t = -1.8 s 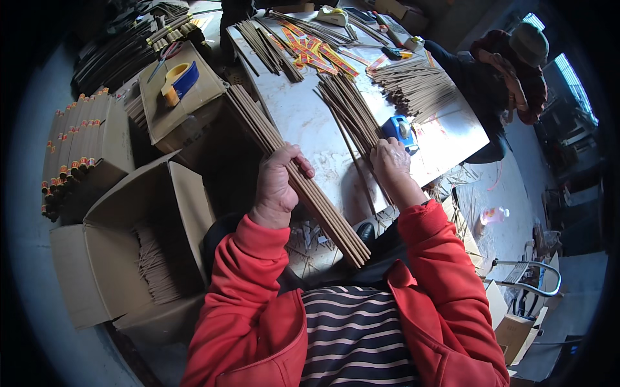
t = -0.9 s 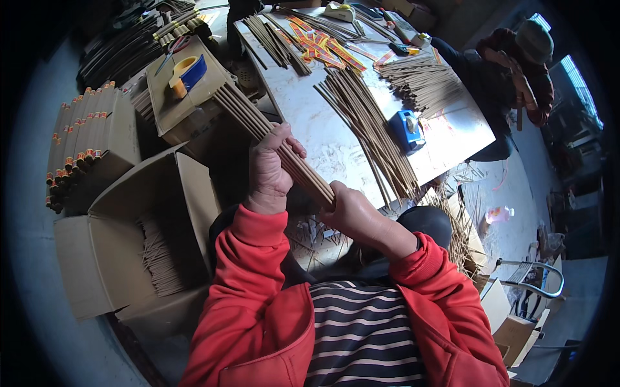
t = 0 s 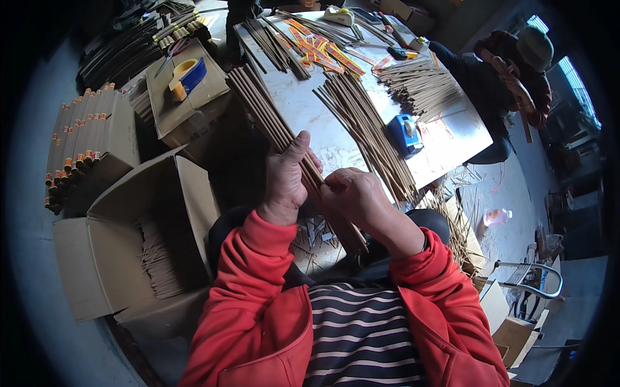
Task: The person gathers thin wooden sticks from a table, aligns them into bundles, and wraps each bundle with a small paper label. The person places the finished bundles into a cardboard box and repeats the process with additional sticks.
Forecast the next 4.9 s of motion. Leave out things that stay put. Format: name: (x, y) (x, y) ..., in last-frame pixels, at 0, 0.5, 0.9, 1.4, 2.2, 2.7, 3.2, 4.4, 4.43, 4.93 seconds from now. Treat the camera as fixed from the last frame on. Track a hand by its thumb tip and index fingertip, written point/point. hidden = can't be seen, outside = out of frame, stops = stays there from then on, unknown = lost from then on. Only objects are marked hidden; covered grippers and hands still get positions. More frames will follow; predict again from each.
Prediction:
bundle of thin brown sticks: (301, 161) (303, 160) (303, 170) (302, 172) (300, 167) (296, 165) (293, 163) (291, 163) (288, 163) (298, 168)
single thin brown stick: hidden (317, 172) (339, 157) (372, 151) hidden hidden hidden hidden hidden hidden
left hand: (303, 135)/(302, 144) (296, 132)/(300, 141) (290, 131)/(296, 145) (283, 128)/(289, 141) (280, 129)/(289, 142) (287, 130)/(291, 138) (291, 132)/(288, 136) (290, 133)/(286, 131) (285, 130)/(281, 129) (299, 130)/(291, 125)
right hand: (326, 188)/(330, 187) (327, 182)/(335, 185) (347, 168)/(351, 167) (377, 145)/(381, 143) (318, 201)/(312, 155) (313, 216)/(314, 184) (313, 217)/(319, 201) (315, 223)/(315, 209) (315, 222)/(316, 208) (323, 238)/(322, 225)

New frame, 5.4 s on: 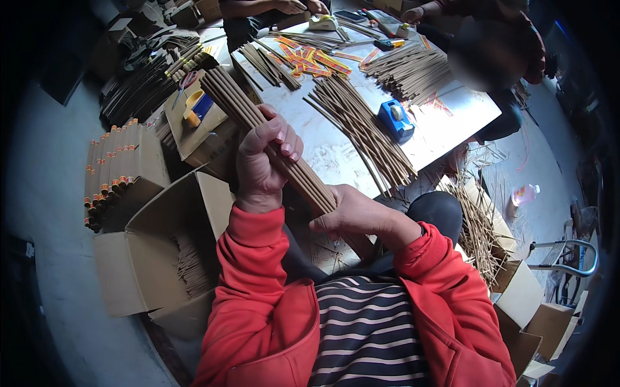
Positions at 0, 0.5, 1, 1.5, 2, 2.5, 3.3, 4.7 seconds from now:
bundle of thin brown sticks: (289, 163) (307, 113) (309, 116) (307, 121) (284, 128) (277, 129) (306, 123) (302, 108)
left hand: (274, 119)/(270, 113) (344, 101)/(329, 95) (343, 124)/(333, 116) (336, 127)/(327, 117) (297, 103)/(289, 95) (241, 52)/(232, 47) (333, 106)/(322, 100) (348, 134)/(339, 135)
right hand: (316, 221)/(318, 210) (311, 159)/(316, 144) (312, 161)/(309, 144) (308, 168)/(308, 156) (306, 180)/(310, 170) (310, 184)/(313, 172) (310, 165)/(316, 158) (313, 180)/(313, 166)

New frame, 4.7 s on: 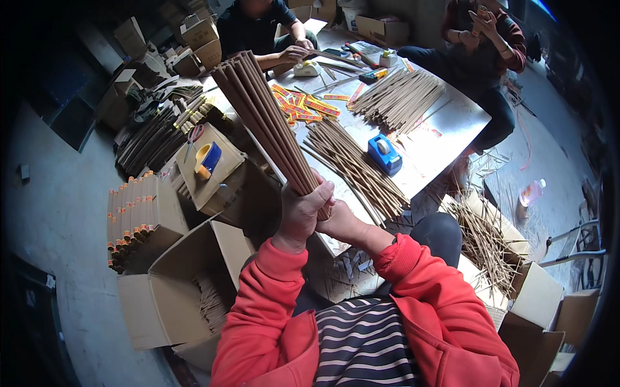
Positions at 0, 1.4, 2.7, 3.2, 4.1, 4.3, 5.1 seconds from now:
bundle of thin brown sticks: (289, 163) (324, 207) (316, 220) (318, 222) (326, 232) (336, 237) (344, 234)
red and yellow paper label: hidden (414, 165) (414, 153) (385, 144) (324, 237) (331, 245) (338, 250)
left hand: (327, 182)/(320, 184) (338, 243)/(327, 241) (332, 252)/(324, 249) (333, 249)/(324, 246) (339, 259)/(338, 246) (347, 265)/(345, 252) (323, 241)/(350, 258)
right hand: (309, 223)/(309, 210) (410, 150)/(412, 144) (407, 138)/(409, 136) (391, 147)/(389, 144) (323, 239)/(341, 231) (329, 244)/(340, 233) (337, 251)/(336, 236)

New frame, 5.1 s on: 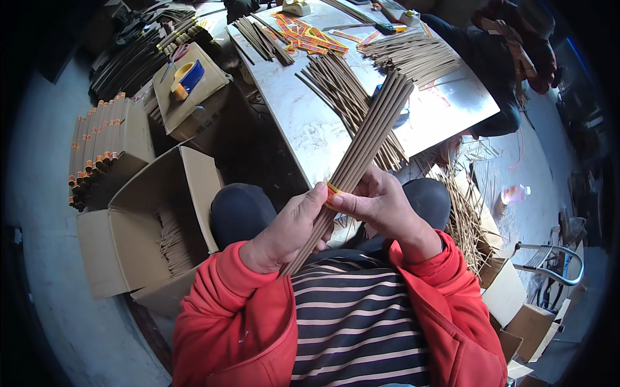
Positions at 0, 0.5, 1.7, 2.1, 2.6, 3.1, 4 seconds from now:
bundle of thin brown sticks: (345, 178) (344, 172) (349, 174) (359, 179) (367, 185) (344, 165) (356, 158)
red and yellow paper label: (333, 195) (331, 196) (337, 195) (345, 205) (348, 209) (330, 179) (337, 180)
left hand: (318, 181)/(343, 207) (314, 180)/(339, 204) (326, 188)/(333, 170) (329, 194)/(319, 169) (334, 195)/(354, 224) (321, 170)/(343, 193) (335, 181)/(334, 154)
right hand: (337, 197)/(334, 179) (335, 199)/(336, 169) (345, 200)/(328, 193) (351, 210)/(332, 197) (356, 224)/(323, 163) (340, 178)/(338, 159) (343, 168)/(351, 156)

